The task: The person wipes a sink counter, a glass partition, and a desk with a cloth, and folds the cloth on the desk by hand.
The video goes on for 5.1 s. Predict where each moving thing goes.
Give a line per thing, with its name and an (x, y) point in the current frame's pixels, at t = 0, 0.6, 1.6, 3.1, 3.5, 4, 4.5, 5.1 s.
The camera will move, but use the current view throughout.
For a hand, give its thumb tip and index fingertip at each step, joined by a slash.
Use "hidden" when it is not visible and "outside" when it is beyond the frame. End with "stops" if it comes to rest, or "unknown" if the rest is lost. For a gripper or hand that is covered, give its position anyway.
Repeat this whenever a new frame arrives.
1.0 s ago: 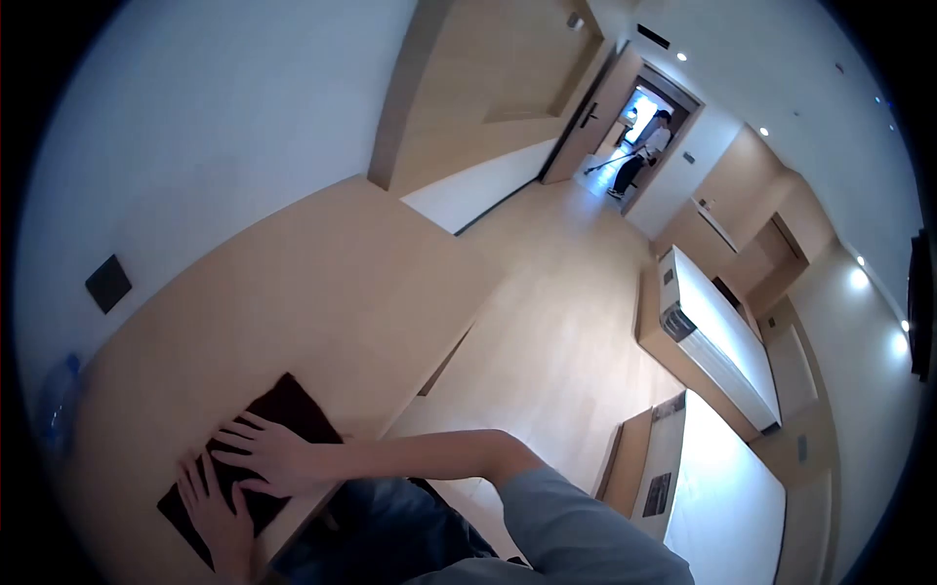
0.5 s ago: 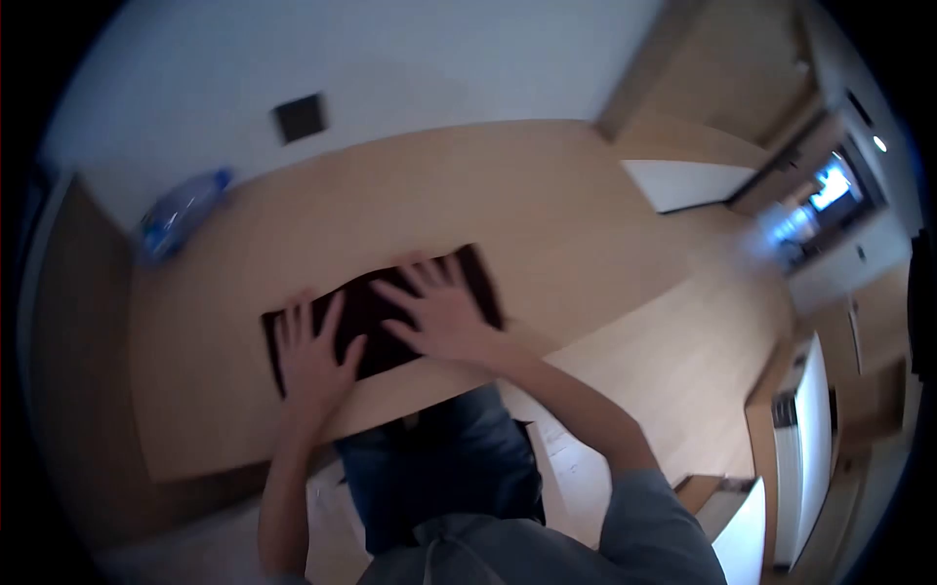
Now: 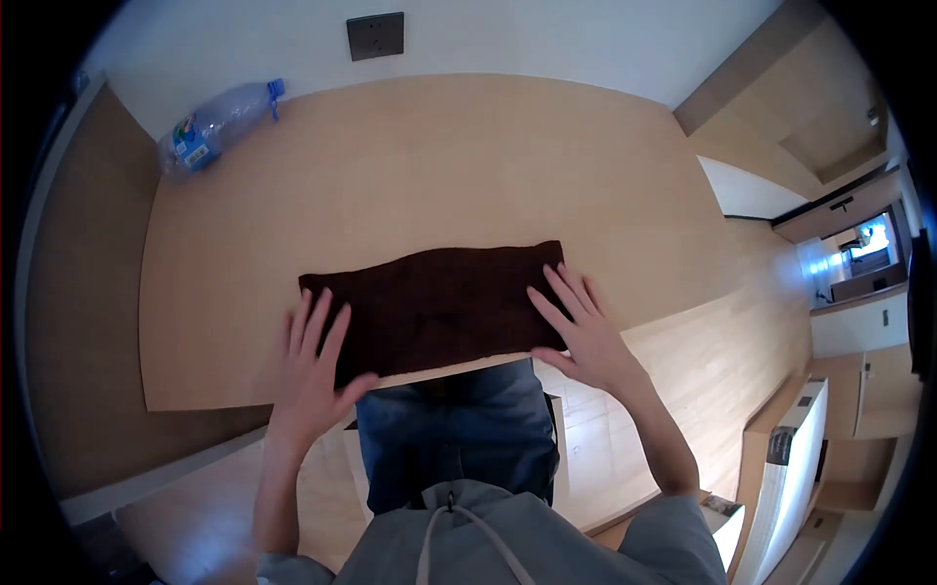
dark brown cloth: (436, 310) (441, 370) (432, 288) (433, 291) (434, 293) (436, 294) (446, 332) (451, 304)
left hand: (364, 367)/(353, 314) (285, 384)/(287, 369) (385, 313)/(358, 254) (403, 328)/(370, 273) (404, 329)/(364, 273) (382, 357)/(338, 291) (338, 399)/(341, 387) (320, 301)/(316, 295)
right hand: (534, 349)/(530, 292) (597, 341)/(581, 326) (491, 283)/(494, 228) (448, 310)/(433, 261) (470, 299)/(460, 249) (521, 311)/(519, 257) (575, 356)/(567, 344) (573, 281)/(574, 275)

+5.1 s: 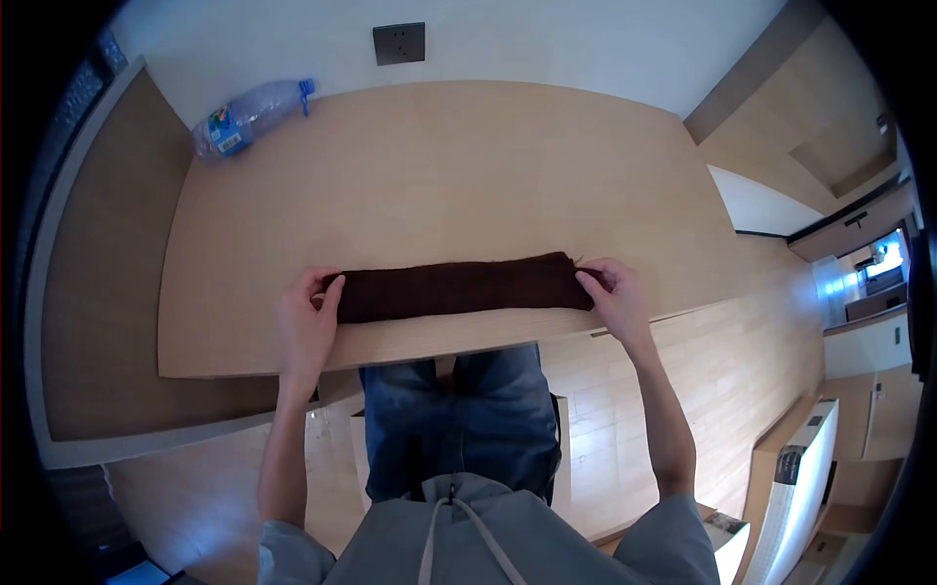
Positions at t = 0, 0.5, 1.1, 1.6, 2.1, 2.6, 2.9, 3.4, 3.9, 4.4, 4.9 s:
dark brown cloth: (461, 288) (459, 287) (458, 286) (459, 292) (452, 289) (457, 289) (463, 289) (462, 289) (464, 268) (454, 274) (456, 285)
left hand: (338, 278)/(335, 273) (344, 284)/(335, 273) (441, 291)/(423, 242) (413, 290)/(394, 249) (343, 279)/(338, 263) (336, 271)/(332, 259) (352, 266)/(348, 252) (371, 285)/(358, 271) (351, 269)/(347, 267) (352, 255)/(340, 268) (388, 270)/(359, 245)
right hand: (579, 274)/(580, 269) (569, 255)/(582, 252) (481, 285)/(485, 247) (504, 280)/(526, 241) (548, 264)/(558, 250) (571, 268)/(578, 262) (571, 260)/(581, 256) (551, 267)/(563, 252) (565, 247)/(571, 245) (550, 228)/(557, 235) (529, 249)/(560, 227)

